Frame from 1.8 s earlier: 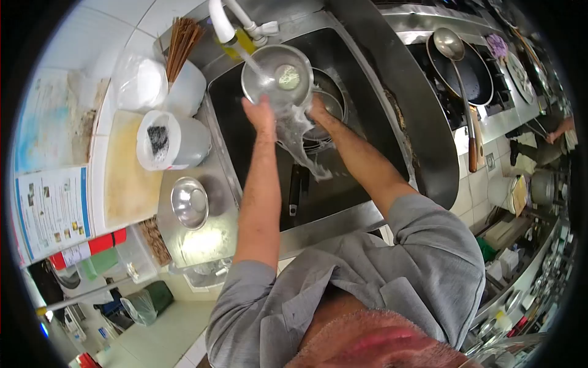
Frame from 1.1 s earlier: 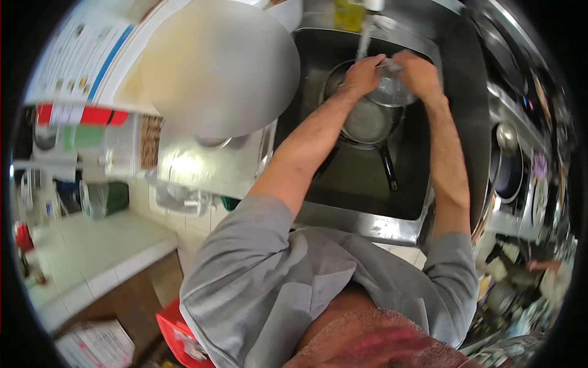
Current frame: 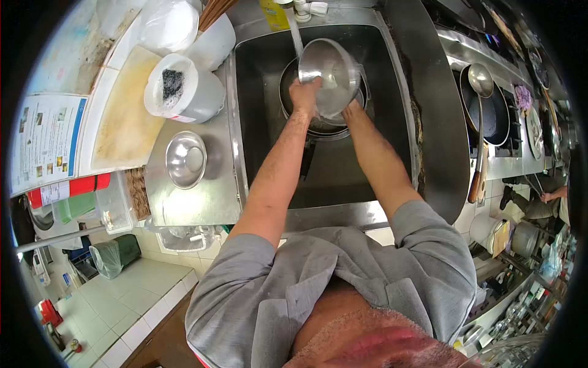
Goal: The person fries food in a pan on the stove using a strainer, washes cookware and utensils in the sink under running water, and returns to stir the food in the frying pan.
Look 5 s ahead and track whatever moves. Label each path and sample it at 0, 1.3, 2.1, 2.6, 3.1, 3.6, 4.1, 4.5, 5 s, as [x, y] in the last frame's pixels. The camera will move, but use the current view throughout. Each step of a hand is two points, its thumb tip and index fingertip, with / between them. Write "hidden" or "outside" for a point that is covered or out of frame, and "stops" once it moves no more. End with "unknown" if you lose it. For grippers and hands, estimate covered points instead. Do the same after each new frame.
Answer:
larger steel bowl: [328, 75] [316, 74] [299, 88] [328, 67] [300, 66] [330, 73] [318, 69] [334, 135] [344, 211]
small steel bowl: [186, 159] [186, 159] [224, 117] [324, 76] [299, 64] [329, 74] [317, 70] [332, 134] [343, 211]
gray soapy scouring pad: [342, 112] [169, 86] [169, 86] [169, 86] [169, 86] [169, 86] [169, 86] hidden hidden
left hand: [316, 81]/[314, 76] [300, 55]/[302, 46] [276, 94]/[274, 92] [322, 46]/[308, 41] [308, 77]/[309, 77] [314, 60]/[312, 52] [304, 46]/[305, 39] [307, 139]/[306, 137] [328, 201]/[336, 193]
right hand: [345, 67]/[331, 68] [186, 143]/[186, 130] [231, 91]/[231, 81] [333, 76]/[340, 68] [296, 44]/[297, 36] [319, 13]/[323, 2] outside/[325, 3] [386, 86]/[389, 74] [438, 262]/[444, 252]

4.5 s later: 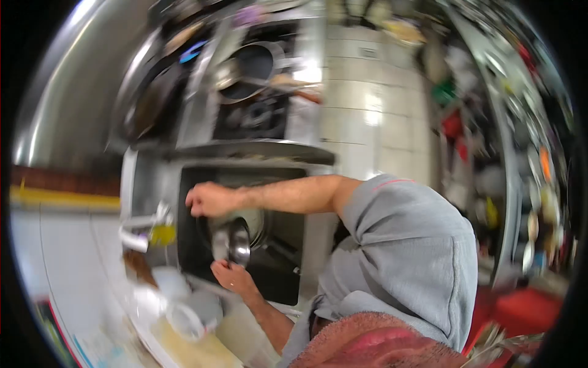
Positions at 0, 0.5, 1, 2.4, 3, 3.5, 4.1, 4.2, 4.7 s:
larger steel bowl: [231, 243] [294, 247] [406, 122] [561, 144] hidden hidden hidden hidden hidden
small steel bowl: [233, 243] [302, 249] [431, 122] [560, 147] hidden hidden hidden hidden hidden
mesh skimmer with metal handle: hidden hidden hidden hidden outside outside outside outside [189, 2]
left hand: [229, 262]/[226, 263] [275, 262]/[269, 255] [383, 135]/[370, 132] [414, 26]/[409, 28] [357, 24]/[350, 28] [321, 53]/[313, 59] [403, 131]/[406, 132] [393, 131]/[395, 131] [357, 126]/[360, 126]
right hand: [194, 209]/[189, 202] [339, 172]/[331, 164] [442, 119]/[422, 96] [554, 122]/[556, 128] outside outside outside outside outside

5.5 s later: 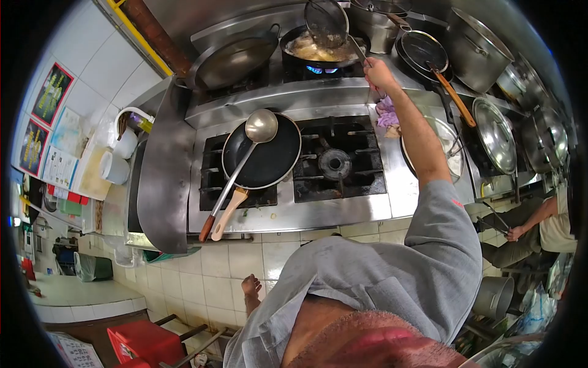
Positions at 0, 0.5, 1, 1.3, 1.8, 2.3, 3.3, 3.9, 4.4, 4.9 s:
mesh skimmer with metal handle: [326, 23] [329, 42] [329, 42] [329, 42] [329, 42] [328, 45] [321, 27] [328, 17] [339, 32] [312, 28]
large wire strainer with brown handle: [379, 5] [379, 5] outside outside outside [378, 3] stops
left hand: [254, 273]/[256, 274] [259, 280]/[261, 283] [261, 294]/[264, 298] [264, 289]/[265, 290] [265, 283]/[266, 284] [267, 267]/[267, 268] [257, 273]/[257, 273] [254, 279]/[256, 280] stops
right hand: [363, 67]/[362, 65] [379, 60]/[382, 61] [400, 22]/[398, 12] [399, 18]/[396, 15] [405, 23]/[404, 13] [379, 86]/[375, 71] [363, 72]/[361, 70] [372, 62]/[369, 53] [361, 64]/[361, 65] [361, 76]/[357, 70]

